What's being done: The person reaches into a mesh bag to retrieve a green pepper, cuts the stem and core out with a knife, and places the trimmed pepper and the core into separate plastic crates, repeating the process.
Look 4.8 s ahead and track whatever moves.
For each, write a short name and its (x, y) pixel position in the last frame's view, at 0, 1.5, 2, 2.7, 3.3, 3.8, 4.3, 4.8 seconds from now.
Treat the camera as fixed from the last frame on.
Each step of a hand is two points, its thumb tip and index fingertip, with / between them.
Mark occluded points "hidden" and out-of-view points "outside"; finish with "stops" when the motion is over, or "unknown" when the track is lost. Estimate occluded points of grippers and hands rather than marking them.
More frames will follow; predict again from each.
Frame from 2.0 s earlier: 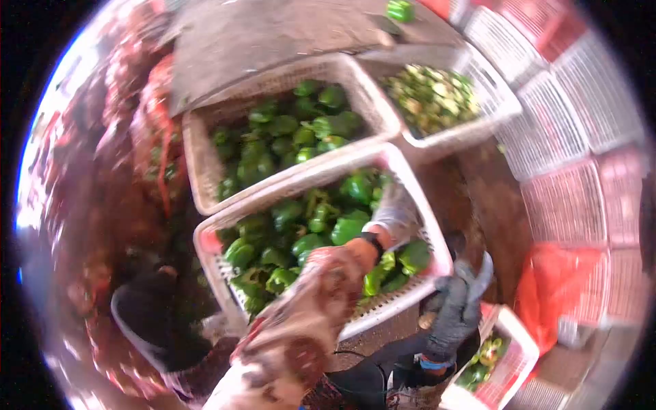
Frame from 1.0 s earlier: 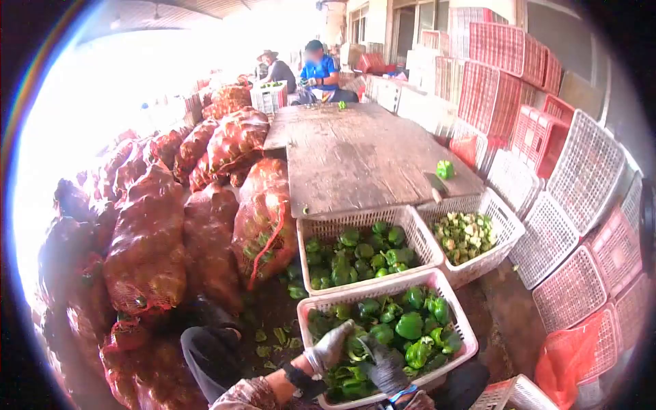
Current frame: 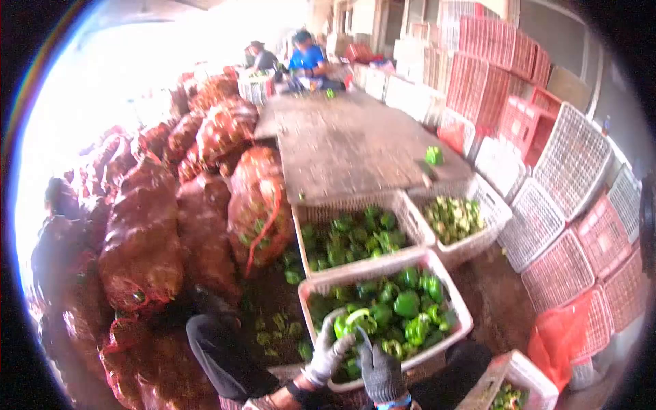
small knife with wooden handle: (365, 341) (416, 358) hidden hidden (399, 344) (396, 322) (394, 304) hidden
green bell pepper: (355, 323) (358, 340) (372, 354) (396, 378) (378, 356) (328, 304) (308, 326) (292, 355)
left hand: (353, 335)/(343, 311) (364, 348)/(364, 338) (227, 407)/(224, 390) (399, 377)/(400, 363) (379, 367)/(378, 353) (325, 300)/(331, 298) (299, 313)/(308, 314) (291, 336)/(298, 337)
right hand: (361, 354)/(366, 349) (413, 359)/(400, 362) (487, 402)/(490, 392) (399, 388)/(400, 360) (383, 354)/(381, 346) (419, 273)/(424, 270) (387, 315)/(389, 312) (369, 325)/(370, 319)

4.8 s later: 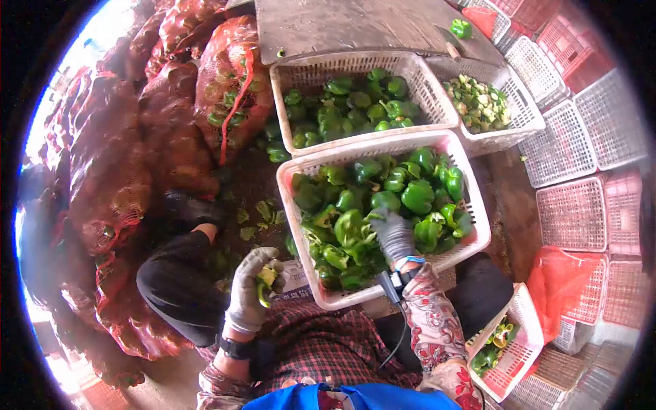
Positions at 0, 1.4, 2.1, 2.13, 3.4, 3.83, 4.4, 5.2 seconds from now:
small knife with wooden handle: hidden (318, 205) hidden hidden (520, 235) (482, 220) (421, 198) (398, 197)
green bell pepper: (266, 282) (288, 290) (282, 290) (284, 288) hidden hidden hidden hidden
left hand: (262, 256)/(274, 254) (288, 268)/(296, 263) (280, 267)/(292, 265) (281, 268)/(293, 269) (370, 164)/(369, 150) (335, 200)/(310, 180) (359, 241)/(352, 209) (352, 266)/(360, 233)
right hand: (370, 223)/(372, 215) (331, 209)/(327, 206) (335, 227)/(319, 215) (338, 227)/(321, 216) (508, 231)/(509, 220) (477, 224)/(479, 210) (398, 197)/(405, 177) (374, 203)/(382, 183)

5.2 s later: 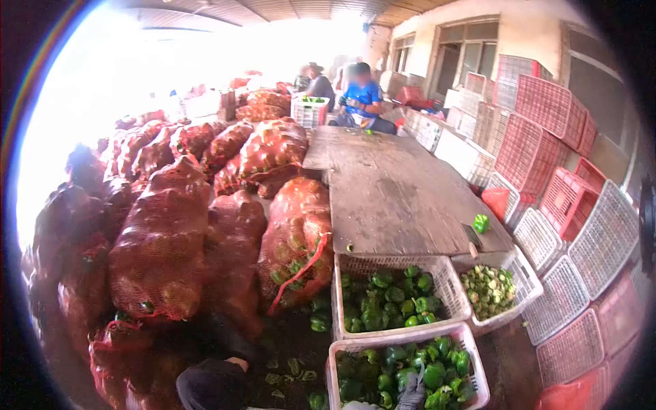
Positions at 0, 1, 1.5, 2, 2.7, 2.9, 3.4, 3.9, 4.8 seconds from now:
small knife with wooden handle: (420, 374) (380, 388) (379, 390) (376, 389) (448, 396) (469, 409) outside outside (439, 409)
large green bell pepper: (320, 322) (320, 322) (311, 329) (298, 338) (427, 403) (429, 403) (420, 407) outside outside
left hand: outside/(394, 396) (309, 347)/(305, 341) (326, 327)/(328, 315) (292, 332)/(295, 328) outside/(428, 384) outside/(425, 385) outside/(419, 387) outside/(411, 390) (413, 408)/(420, 399)
right hand: (402, 377)/(410, 364) (374, 390)/(381, 379) (369, 387)/(377, 386) (368, 392)/(377, 392) outside/(448, 385) outside/(457, 404) outside outside outside/(425, 406)

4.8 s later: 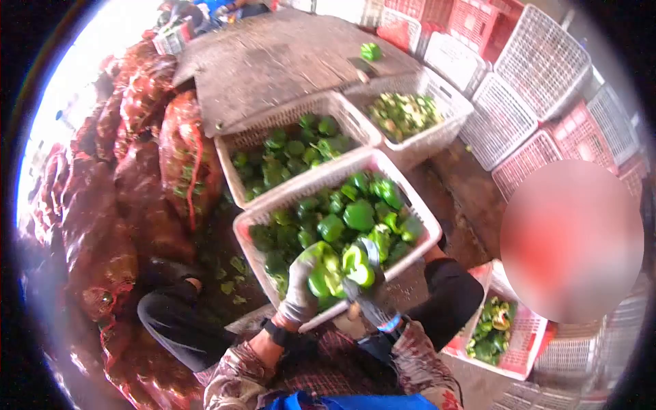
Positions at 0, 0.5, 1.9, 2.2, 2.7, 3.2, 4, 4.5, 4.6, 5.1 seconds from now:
small knife with wooden handle: (365, 256) (376, 229) (433, 119) (375, 178) (319, 236) (294, 239) (322, 280) (358, 262) (344, 252) (345, 262)
large green bell pepper: (330, 271) (319, 257) hidden hidden hidden hidden hidden hidden hidden hidden
green bell pepper: (267, 287) (267, 287) (267, 287) (267, 287) (267, 281) (225, 259) (303, 270) (293, 265) (323, 276) (329, 282)
left hand: (311, 262)/(326, 249) (294, 237)/(324, 239) (333, 249)/(336, 217) (198, 244)/(200, 242) (271, 292)/(270, 274) (204, 255)/(220, 244) (313, 287)/(291, 245) (280, 260)/(274, 220) (317, 275)/(311, 225) (332, 291)/(333, 262)
right hand: (349, 277)/(350, 256) (360, 252)/(368, 228) (412, 99)/(413, 101) (323, 237)/(330, 236) (314, 243)/(324, 246) (290, 252)/(290, 240) (324, 293)/(330, 295) (350, 268)/(345, 250) (330, 280)/(326, 248) (328, 289)/(333, 247)

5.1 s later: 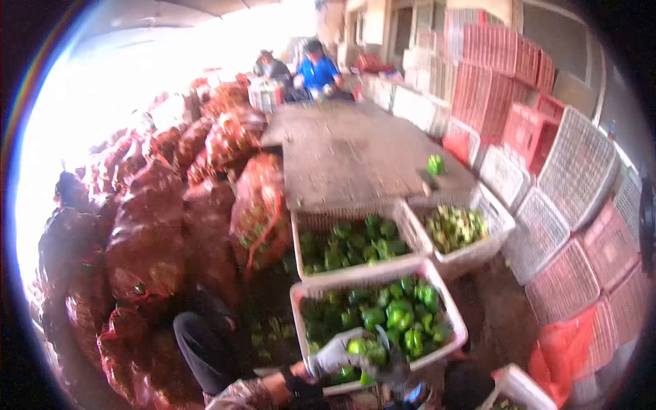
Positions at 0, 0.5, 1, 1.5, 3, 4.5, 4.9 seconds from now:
small knife with wooden handle: (384, 341) (424, 322) (365, 335) (390, 345) hidden (387, 342) (362, 347)
green bell pepper: (367, 354) (358, 325) (349, 338) (342, 336) hidden hidden hidden
green bell pepper: hidden hidden hidden hidden (247, 295) (349, 337) (345, 337)
left hand: (369, 360)/(374, 339) (358, 333)/(359, 308) (356, 341)/(356, 322) (350, 339)/(341, 318) (257, 311)/(254, 311) (350, 352)/(339, 316) (350, 358)/(339, 320)
right hand: (364, 359)/(377, 328) (403, 335)/(424, 318) (353, 354)/(354, 354) (374, 351)/(373, 349) (364, 333)/(371, 335) (371, 349)/(379, 339) (353, 360)/(356, 368)

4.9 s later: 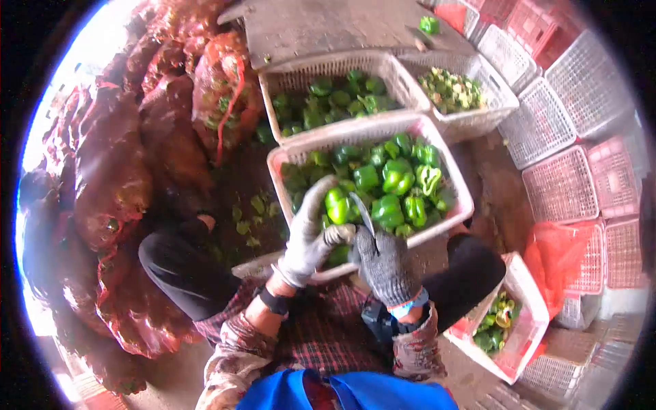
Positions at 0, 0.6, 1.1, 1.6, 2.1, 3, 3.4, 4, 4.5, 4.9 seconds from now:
small knife with wooden handle: (364, 216) (373, 200) (381, 209) (389, 189) (378, 193) (406, 222) (434, 224) (370, 143) (353, 171) (354, 173)
green bell pepper: (342, 205) (352, 208) (359, 229) (344, 193) (349, 201) (371, 226) (367, 177) hidden hidden hidden
left hand: (352, 234)/(332, 182) (344, 223)/(343, 184) (339, 194)/(358, 205) (321, 176)/(347, 176) (326, 186)/(348, 186) (376, 226)/(384, 221) (365, 217)/(372, 195) (259, 179)/(258, 172) (226, 179)/(224, 172) (240, 163)/(230, 159)
right hand: (355, 236)/(359, 246) (344, 229)/(363, 191) (356, 230)/(362, 216) (371, 211)/(382, 175) (355, 214)/(359, 189) (388, 225)/(404, 220) (419, 214)/(432, 215) (370, 124)/(378, 114) (346, 178)/(353, 172) (349, 177)/(352, 169)

